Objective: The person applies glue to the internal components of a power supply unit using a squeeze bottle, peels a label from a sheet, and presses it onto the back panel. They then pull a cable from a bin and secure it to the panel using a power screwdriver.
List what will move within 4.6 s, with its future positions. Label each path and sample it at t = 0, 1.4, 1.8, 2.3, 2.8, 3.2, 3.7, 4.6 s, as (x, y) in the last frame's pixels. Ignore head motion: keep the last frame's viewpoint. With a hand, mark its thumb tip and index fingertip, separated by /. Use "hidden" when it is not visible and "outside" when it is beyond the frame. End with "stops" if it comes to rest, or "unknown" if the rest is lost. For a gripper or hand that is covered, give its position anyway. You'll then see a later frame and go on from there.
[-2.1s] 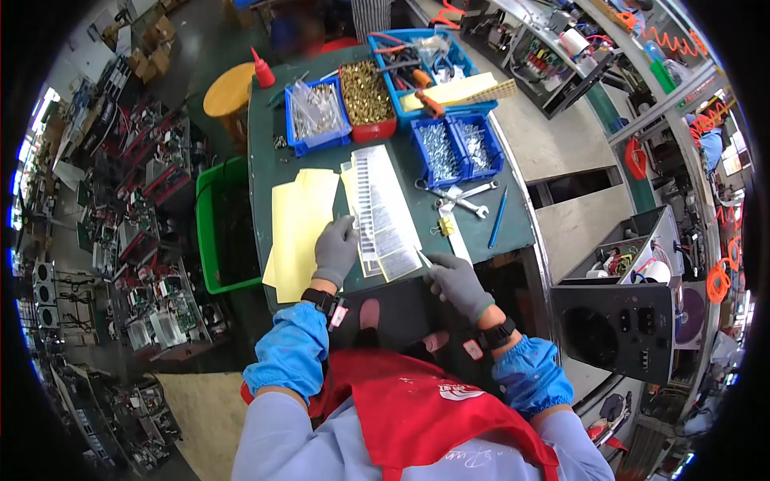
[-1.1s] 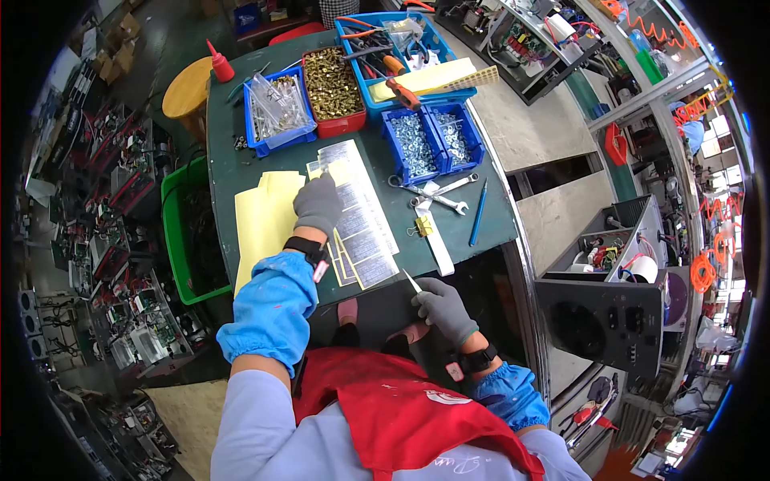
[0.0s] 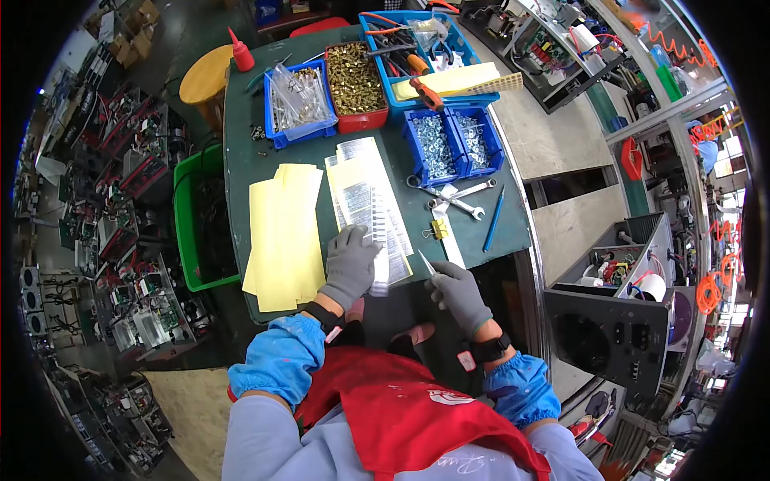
metal tweezers: (428, 266) (400, 194) (441, 223) (398, 190) (401, 187) (400, 191) (398, 186) (587, 351)
narrow strip of barcode labels: (379, 243) (384, 240) (394, 247) (393, 245) (395, 244) (394, 245) (395, 245) (395, 204)
left hand: (371, 256)/(377, 247) (380, 218)/(380, 197) (393, 214)/(391, 189) (389, 216)/(392, 187) (391, 215)/(392, 190) (391, 216)/(392, 189) (391, 216)/(393, 189) (427, 175)/(422, 155)
right hand: (437, 278)/(428, 268) (408, 205)/(403, 204) (444, 235)/(439, 229) (404, 197)/(401, 204) (405, 198)/(401, 195) (404, 201)/(404, 205) (401, 194)/(398, 198) (576, 365)/(579, 355)

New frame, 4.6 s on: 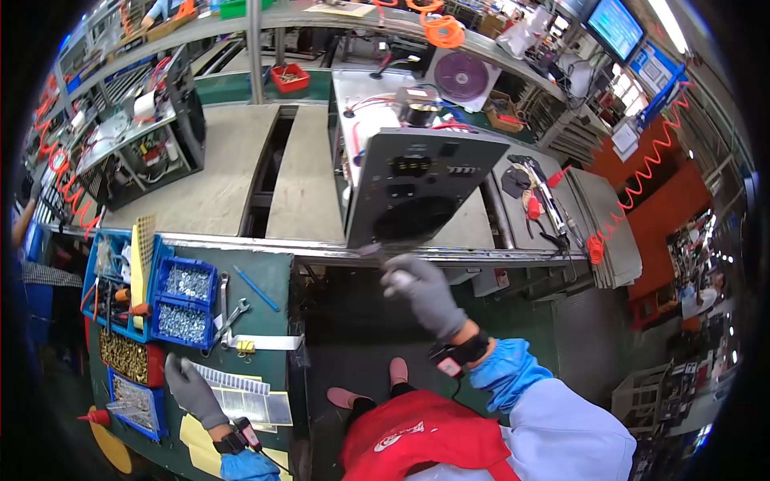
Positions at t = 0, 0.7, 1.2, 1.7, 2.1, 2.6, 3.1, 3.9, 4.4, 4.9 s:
metal tweezers: (385, 259) (480, 171) (475, 167) (475, 166) (435, 253) (330, 374) (245, 392) (219, 408) (219, 408) (185, 395)
small white barcode label: (368, 250) (471, 157) (467, 154) (477, 153) stops
large translucent printed label: hidden hidden hidden hidden hidden hidden (217, 394) (217, 394) (217, 400) (187, 389)
left hand: (186, 359)/(173, 353) (463, 145)/(471, 130) (462, 145)/(469, 128) (473, 156)/(465, 127) (450, 204)/(444, 182) (301, 438)/(293, 437) (255, 404)/(226, 400) (253, 416)/(233, 408) stops
right hand: (394, 277)/(385, 269) (485, 185)/(483, 169) (480, 184)/(480, 167) (479, 184)/(480, 167) (447, 262)/(440, 252) (345, 373)/(336, 373) (251, 395)/(247, 390) (220, 408)/(226, 407) (221, 410)/(230, 406) (196, 399)/(195, 396)

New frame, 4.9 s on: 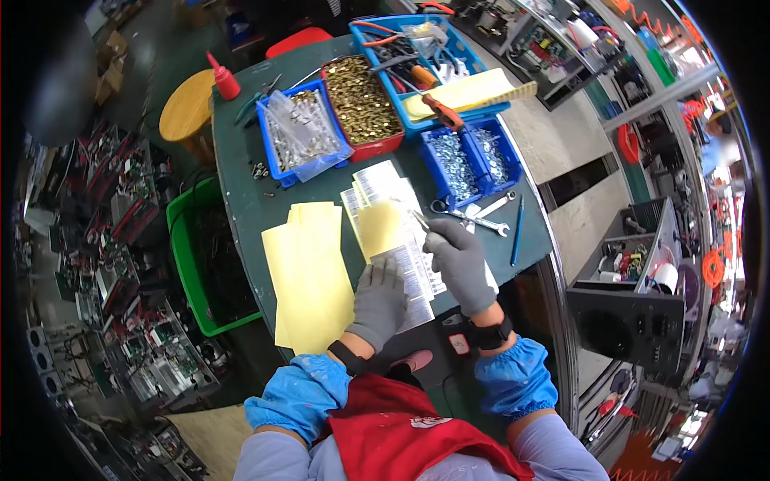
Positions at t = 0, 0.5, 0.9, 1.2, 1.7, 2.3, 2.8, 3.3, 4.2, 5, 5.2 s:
metal tweezers: (421, 222) (549, 332) (607, 380) (616, 384) (638, 375) (640, 369) (640, 370) (640, 371) (630, 378) (481, 335) (424, 266)
large translucent printed label: (395, 207) (548, 300) (583, 352) (593, 373) (633, 347) (638, 339) (638, 340) (639, 340) (633, 335) hidden hidden
left hand: (404, 292)/(399, 266) (560, 308)/(552, 306) (607, 361)/(601, 360) (615, 377)/(610, 376) (641, 357)/(638, 353) (641, 349)/(641, 342) (642, 348)/(640, 344) (642, 348)/(639, 344) (636, 355)/(643, 351) (331, 403)/(327, 400) (306, 403)/(304, 399)
right hand: (432, 242)/(425, 235) (562, 354)/(565, 341) (606, 393)/(600, 388) (618, 390)/(613, 386) (641, 371)/(638, 369) (641, 363)/(643, 360) (641, 362)/(643, 359) (641, 362)/(643, 359) (635, 369)/(632, 362) (492, 348)/(492, 335) (430, 293)/(430, 271)

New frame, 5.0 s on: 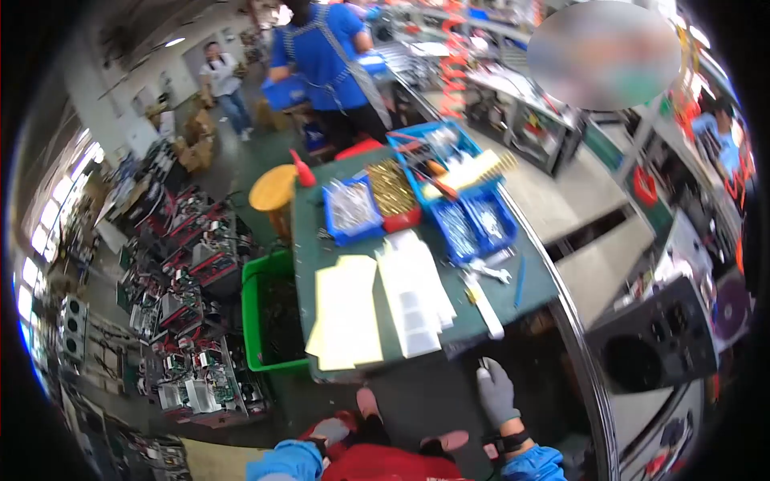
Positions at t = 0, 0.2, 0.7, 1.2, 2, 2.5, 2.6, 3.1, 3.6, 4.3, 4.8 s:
metal tweezers: (482, 364) (427, 296) stops
black power cable: hidden hidden hidden hidden (241, 282) (215, 326) (228, 351) outside (601, 464) hidden hidden
left hand: (343, 434)/(341, 433) (319, 429)/(320, 428) (289, 398)/(290, 400) (305, 330)/(302, 321) (238, 293)/(248, 293) (195, 306)/(215, 306) (203, 323)/(228, 322) outside unknown
right hand: (488, 371)/(490, 360) (427, 311)/(427, 294) (326, 307)/(324, 291) (315, 312)/(322, 298) (318, 313)/(320, 297) (259, 381)/(255, 359) (271, 426)/(266, 406) outside outside unknown

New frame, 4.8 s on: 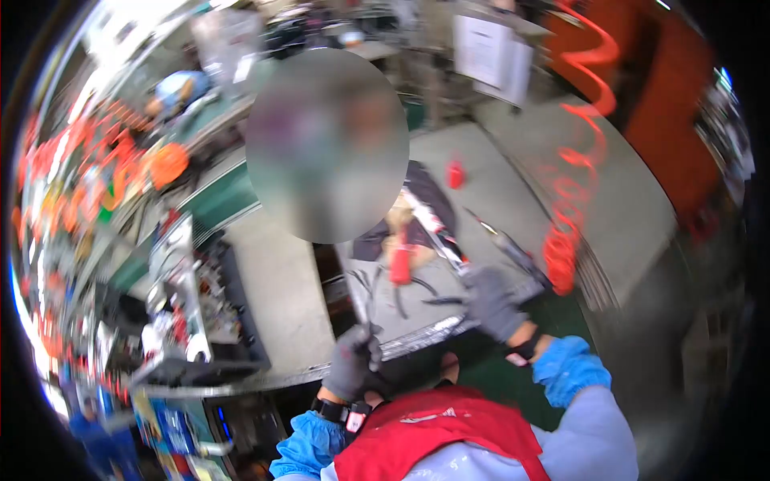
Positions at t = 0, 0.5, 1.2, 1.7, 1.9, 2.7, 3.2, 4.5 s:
black power cable: (371, 337) (349, 394) outside (228, 477) (208, 465) (179, 444) stops
pneumatic screwdriver: (511, 250) (511, 250) (279, 480) (239, 458) (239, 443) (218, 451) (213, 443) (213, 450)
left hand: (366, 332)/(378, 333) (362, 403)/(369, 401) outside (234, 480)/outside (208, 467)/(221, 466) (178, 449)/(190, 441) (176, 441)/(186, 433) (175, 447)/(185, 440)
right hand: (469, 308)/(469, 292) (485, 270)/(487, 255) outside (216, 471)/(227, 478) (212, 460)/(221, 460) (186, 462)/(192, 443) (182, 456)/(188, 435) (176, 456)/(179, 450)

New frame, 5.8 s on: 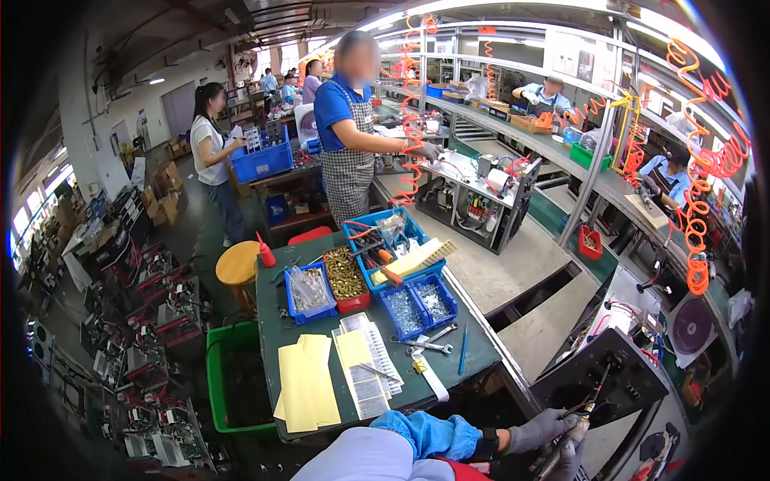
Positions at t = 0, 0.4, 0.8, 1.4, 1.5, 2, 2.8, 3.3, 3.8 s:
black power cable: hidden hidden (570, 413) (577, 407) (578, 406) (580, 407) (569, 354) (558, 375) (555, 376)
pneumatic screwdriver: (568, 443) (565, 444) (569, 446) (574, 442) (576, 441) (576, 446) (557, 466) (572, 442) (568, 438)
left hand: (577, 418)/(579, 425) (572, 423)/(575, 428) (579, 419)/(579, 426) (584, 413)/(583, 421) (586, 414)/(585, 419) (590, 414)/(591, 417) (583, 361)/(581, 371) (570, 377)/(566, 392) (568, 379)/(564, 391)
right hand: (569, 441)/(567, 431) (566, 447)/(567, 431) (567, 443)/(583, 426) (577, 434)/(586, 421) (585, 435)/(581, 424) (592, 435)/(578, 430) (559, 465)/(564, 444) (575, 437)/(580, 422) (570, 429)/(577, 420)

